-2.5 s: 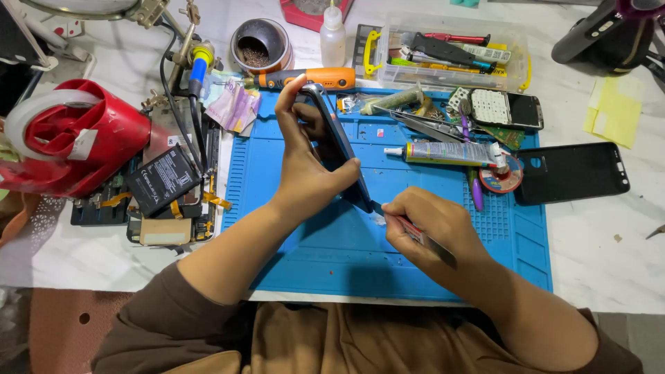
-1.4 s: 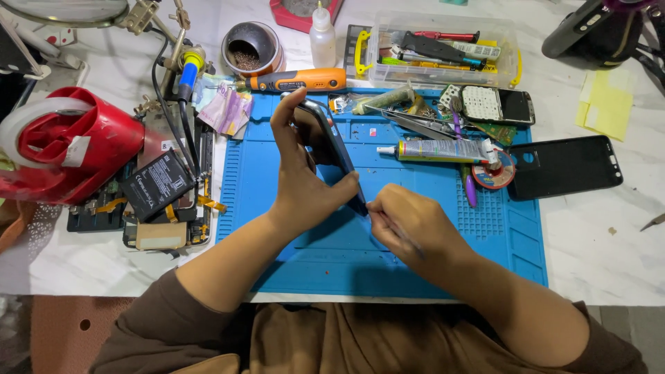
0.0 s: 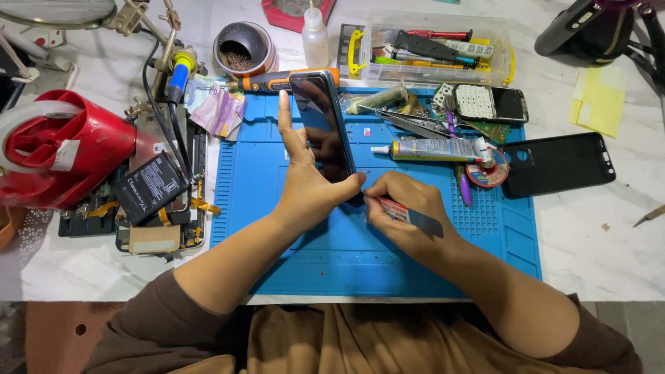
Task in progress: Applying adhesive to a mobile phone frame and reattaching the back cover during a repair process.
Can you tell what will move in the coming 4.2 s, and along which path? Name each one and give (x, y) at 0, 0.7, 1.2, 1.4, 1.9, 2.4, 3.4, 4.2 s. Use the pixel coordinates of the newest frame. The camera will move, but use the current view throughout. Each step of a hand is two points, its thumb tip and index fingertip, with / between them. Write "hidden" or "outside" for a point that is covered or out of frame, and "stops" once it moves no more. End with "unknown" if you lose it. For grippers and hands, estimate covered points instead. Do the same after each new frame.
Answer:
blue smartphone: (324, 133) (322, 132) (319, 130) (318, 130) (308, 128) (308, 139) (315, 133) (325, 150)
flat metal pry tool with red label: (403, 214) (405, 226) (418, 237) (414, 239) (402, 247) (387, 225) (416, 200) (418, 221)
left hand: (354, 174)/(275, 97) (349, 161)/(274, 95) (351, 163)/(288, 98) (353, 162)/(285, 96) (346, 157)/(278, 101) (349, 167)/(266, 119) (352, 158)/(284, 117) (356, 166)/(318, 136)
right hand: (365, 195)/(368, 194) (367, 201)/(371, 200) (374, 211)/(380, 208) (370, 208)/(373, 205) (367, 204)/(362, 205) (366, 195)/(361, 200) (371, 182)/(371, 182) (382, 197)/(386, 203)

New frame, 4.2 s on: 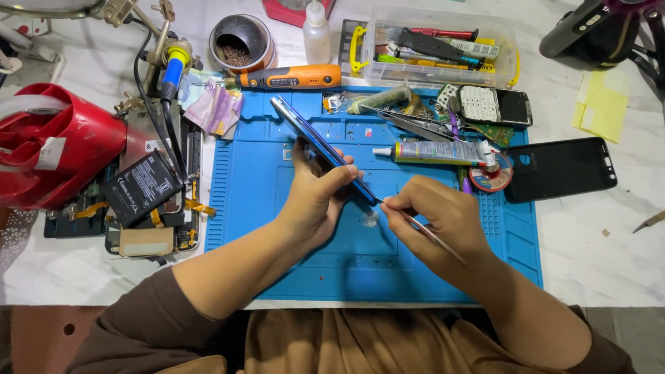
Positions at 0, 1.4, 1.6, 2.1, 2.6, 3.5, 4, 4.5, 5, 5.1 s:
blue smartphone: (324, 152) (346, 161) (345, 164) (330, 184) (336, 178) (338, 177) (341, 178) (345, 176) stops
flat metal pry tool with red label: (422, 230) (462, 203) (457, 205) (448, 207) (440, 205) (451, 207) (449, 209) (455, 200) (450, 205) (457, 206)
left hand: (357, 170)/(317, 137) (349, 168)/(309, 136) (314, 178)/(231, 119) (379, 187)/(380, 196) (386, 191)/(392, 191) (385, 190)/(389, 200) (387, 195)/(391, 201) (389, 195)/(392, 202) (387, 193)/(394, 199) (384, 193)/(393, 199)
right hand: (384, 204)/(389, 211) (416, 189)/(416, 204) (408, 199)/(415, 206) (401, 206)/(403, 204) (407, 198)/(416, 207) (414, 193)/(417, 203) (414, 196)/(418, 210) (410, 192)/(415, 202) (409, 202)/(411, 206) (414, 204)/(414, 203)

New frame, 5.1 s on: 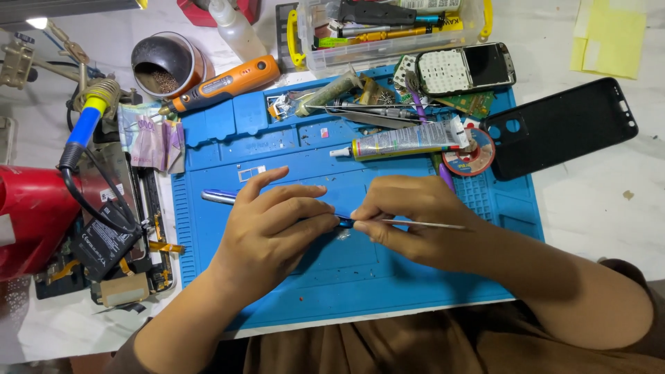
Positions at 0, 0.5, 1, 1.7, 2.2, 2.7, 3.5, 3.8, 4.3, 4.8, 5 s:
blue smartphone: (277, 209) (277, 209) (272, 213) (279, 210) (278, 212) (273, 213) (269, 217) (265, 217) (269, 232) (288, 223) (286, 222)
flat metal pry tool with red label: (408, 222) (416, 228) (420, 246) (412, 264) (404, 276) (397, 296) (393, 294) (393, 262) (383, 306) (392, 265) (395, 222)
left hand: (319, 223)/(338, 223) (310, 239)/(331, 237) (306, 240)/(327, 243) (317, 241)/(323, 244) (320, 242)/(322, 246) (318, 244)/(324, 245) (311, 246)/(320, 251) (299, 244)/(321, 242) (305, 248)/(308, 254) (329, 261)/(338, 185) (336, 251)/(324, 177)
right hand: (358, 228)/(360, 225) (362, 234)/(366, 233) (368, 245)/(368, 246) (373, 255)/(374, 260) (363, 254)/(375, 261) (390, 258)/(381, 273) (386, 250)/(378, 277) (351, 250)/(359, 253) (364, 257)/(365, 271) (375, 280)/(376, 237) (378, 242)/(373, 205)

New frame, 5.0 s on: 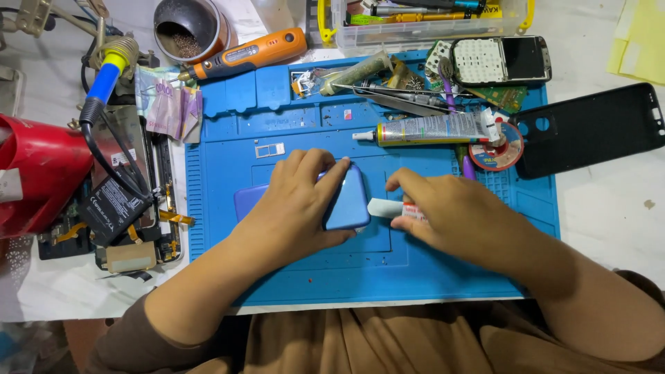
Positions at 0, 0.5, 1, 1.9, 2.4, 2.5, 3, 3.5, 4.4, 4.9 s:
flat metal pry tool with red label: (414, 212) (408, 205) (401, 211) (412, 207) (390, 211) (392, 212) (404, 212) (400, 213) (413, 196) (413, 196)
clear plastic squeeze bottle: (275, 12) (275, 12) (275, 12) (275, 12) (275, 12) (275, 12) (275, 12) (275, 12) (275, 12) outside
left hand: (351, 236)/(347, 160) (361, 232)/(342, 160) (356, 231)/(343, 163) (366, 230)/(346, 156) (360, 218)/(334, 148) (361, 219)/(338, 149) (357, 227)/(344, 164) (353, 231)/(344, 171) (347, 225)/(340, 161) (353, 227)/(339, 166)
right hand: (395, 230)/(393, 193) (383, 211)/(391, 202) (376, 217)/(392, 208) (383, 215)/(390, 212) (374, 227)/(402, 222) (374, 226)/(398, 215) (372, 220)/(387, 215) (368, 224)/(389, 216) (329, 122)/(326, 74) (263, 22)/outside

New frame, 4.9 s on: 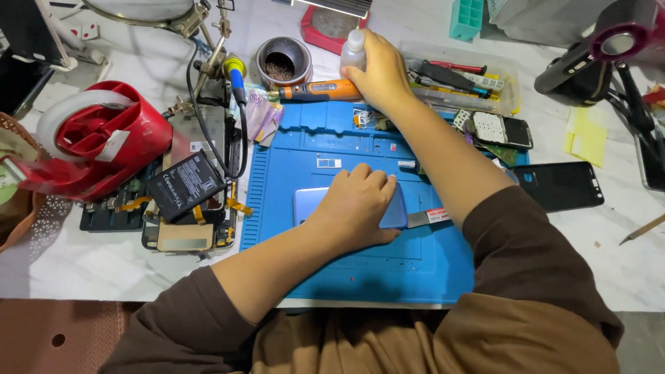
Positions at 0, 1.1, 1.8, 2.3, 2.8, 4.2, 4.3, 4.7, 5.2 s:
blue smartphone: (350, 208) (358, 198) (358, 199) (357, 201) (359, 203) (359, 212) (359, 213) (362, 229) (362, 229)
clear plastic squeeze bottle: (353, 55) (472, 169) (481, 163) (483, 161) (483, 160) (349, 44) (349, 43) (352, 50) (352, 50)
left hand: (395, 233)/(390, 181) (403, 229)/(402, 169) (403, 232)/(404, 171) (403, 234)/(402, 171) (403, 236)/(405, 172) (406, 248)/(396, 204) (407, 257)/(397, 205) (415, 238)/(366, 222) outside
right hand: (343, 69)/(353, 41) (461, 169)/(455, 164) (478, 156)/(459, 163) (471, 160)/(457, 168) (463, 163)/(459, 162) (342, 60)/(358, 25) (347, 67)/(367, 19) (467, 164)/(463, 131) (436, 245)/(421, 207)

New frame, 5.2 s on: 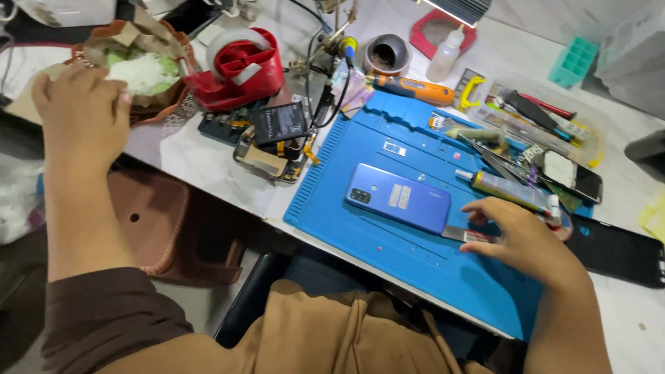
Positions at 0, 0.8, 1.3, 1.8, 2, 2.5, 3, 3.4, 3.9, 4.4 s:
brown paper food wrapper: (114, 81) (114, 81) (114, 81) (78, 99) (78, 99) (70, 96) (66, 98) (73, 100) (112, 107) (118, 108)
green snack with grated coconut: (143, 73) (159, 76) (169, 80) (162, 74) (159, 72) (151, 67) (153, 72) (151, 73) (138, 71) (143, 70)
left hand: (124, 95)/(122, 90) (140, 82)/(158, 70) (147, 66)/(170, 53) (162, 73)/(142, 45) (166, 70)/(146, 41) (147, 57)/(132, 47) (125, 71)/(143, 71) (124, 83)/(133, 60) (107, 55)/(93, 28) (115, 64)/(111, 52)
right hand: (463, 251)/(461, 214) (476, 238)/(475, 211) (477, 234)/(475, 212) (479, 233)/(477, 211) (482, 233)/(478, 210) stops

